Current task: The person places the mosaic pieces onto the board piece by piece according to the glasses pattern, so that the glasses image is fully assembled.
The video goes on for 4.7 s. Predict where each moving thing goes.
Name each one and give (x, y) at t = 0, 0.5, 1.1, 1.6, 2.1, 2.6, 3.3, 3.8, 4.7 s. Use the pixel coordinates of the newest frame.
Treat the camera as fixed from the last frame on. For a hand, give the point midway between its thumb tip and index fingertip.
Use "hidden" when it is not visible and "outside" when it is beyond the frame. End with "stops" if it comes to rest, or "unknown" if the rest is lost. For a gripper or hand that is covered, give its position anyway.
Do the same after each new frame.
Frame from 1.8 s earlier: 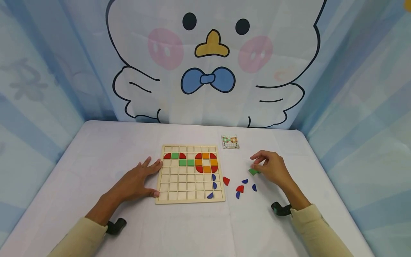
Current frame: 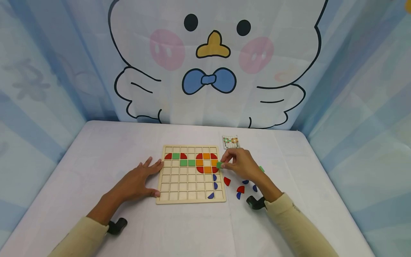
green square tile: (219, 165) (206, 164) (193, 161) (183, 158) (172, 153) (168, 156) (167, 163) stops
right hand: (222, 163) (208, 162) (196, 160) (186, 157) (175, 151) (171, 154) (170, 161) (173, 159) (221, 160)

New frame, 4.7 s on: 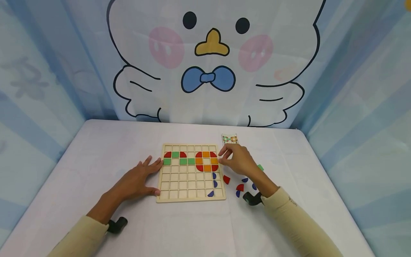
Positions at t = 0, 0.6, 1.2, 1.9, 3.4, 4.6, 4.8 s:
red quarter-circle tile: (226, 179) (226, 179) (225, 178) (220, 172) (181, 173) (167, 172) (166, 172)
right hand: (220, 159) (229, 180) (227, 179) (222, 172) (183, 172) (170, 169) (170, 169)

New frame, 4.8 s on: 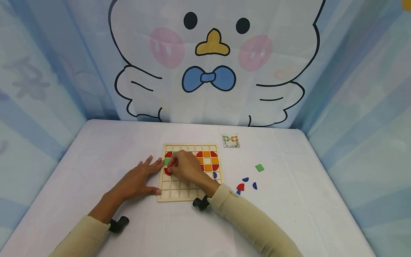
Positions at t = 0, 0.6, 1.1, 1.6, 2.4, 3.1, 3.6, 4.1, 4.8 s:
green square tile: (259, 168) (259, 168) (259, 168) (259, 168) (259, 168) (259, 168) (259, 168) (259, 168) (248, 167)
right hand: (170, 168) (171, 166) (172, 166) (169, 167) (189, 165) (226, 160) (251, 161) (261, 166) (251, 165)

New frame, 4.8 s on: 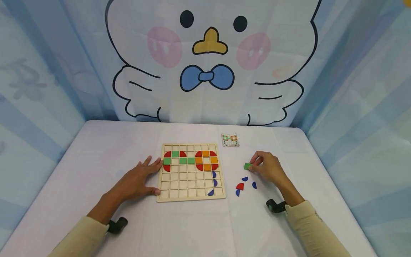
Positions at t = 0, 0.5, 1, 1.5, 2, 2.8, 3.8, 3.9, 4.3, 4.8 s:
green square tile: (247, 166) (235, 166) (219, 166) (196, 166) (179, 167) (175, 168) stops
right hand: (251, 164) (239, 164) (222, 163) (200, 164) (183, 165) (181, 165) (236, 175) (238, 179) (241, 185) (236, 183)

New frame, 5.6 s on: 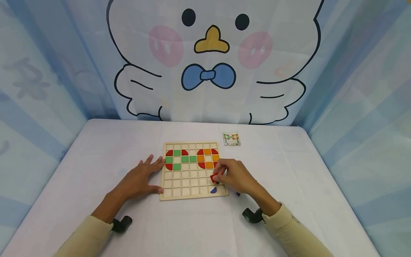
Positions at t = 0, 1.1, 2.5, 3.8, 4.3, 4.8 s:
red quarter-circle tile: (214, 178) (191, 172) (184, 165) stops
right hand: (215, 176) (193, 169) (195, 161) (205, 172) (217, 177) (225, 178)

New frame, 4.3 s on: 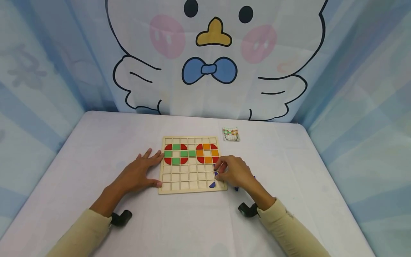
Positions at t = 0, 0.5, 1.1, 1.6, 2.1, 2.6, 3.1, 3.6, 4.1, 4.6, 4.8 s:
blue semicircle tile: (246, 173) (246, 173) (246, 173) (243, 173) (218, 171) (188, 168) (170, 168) stops
right hand: (216, 173) (224, 174) (244, 173) (244, 174) (218, 170) (189, 169) (171, 167) (171, 167) (201, 164) (242, 167) (249, 170)

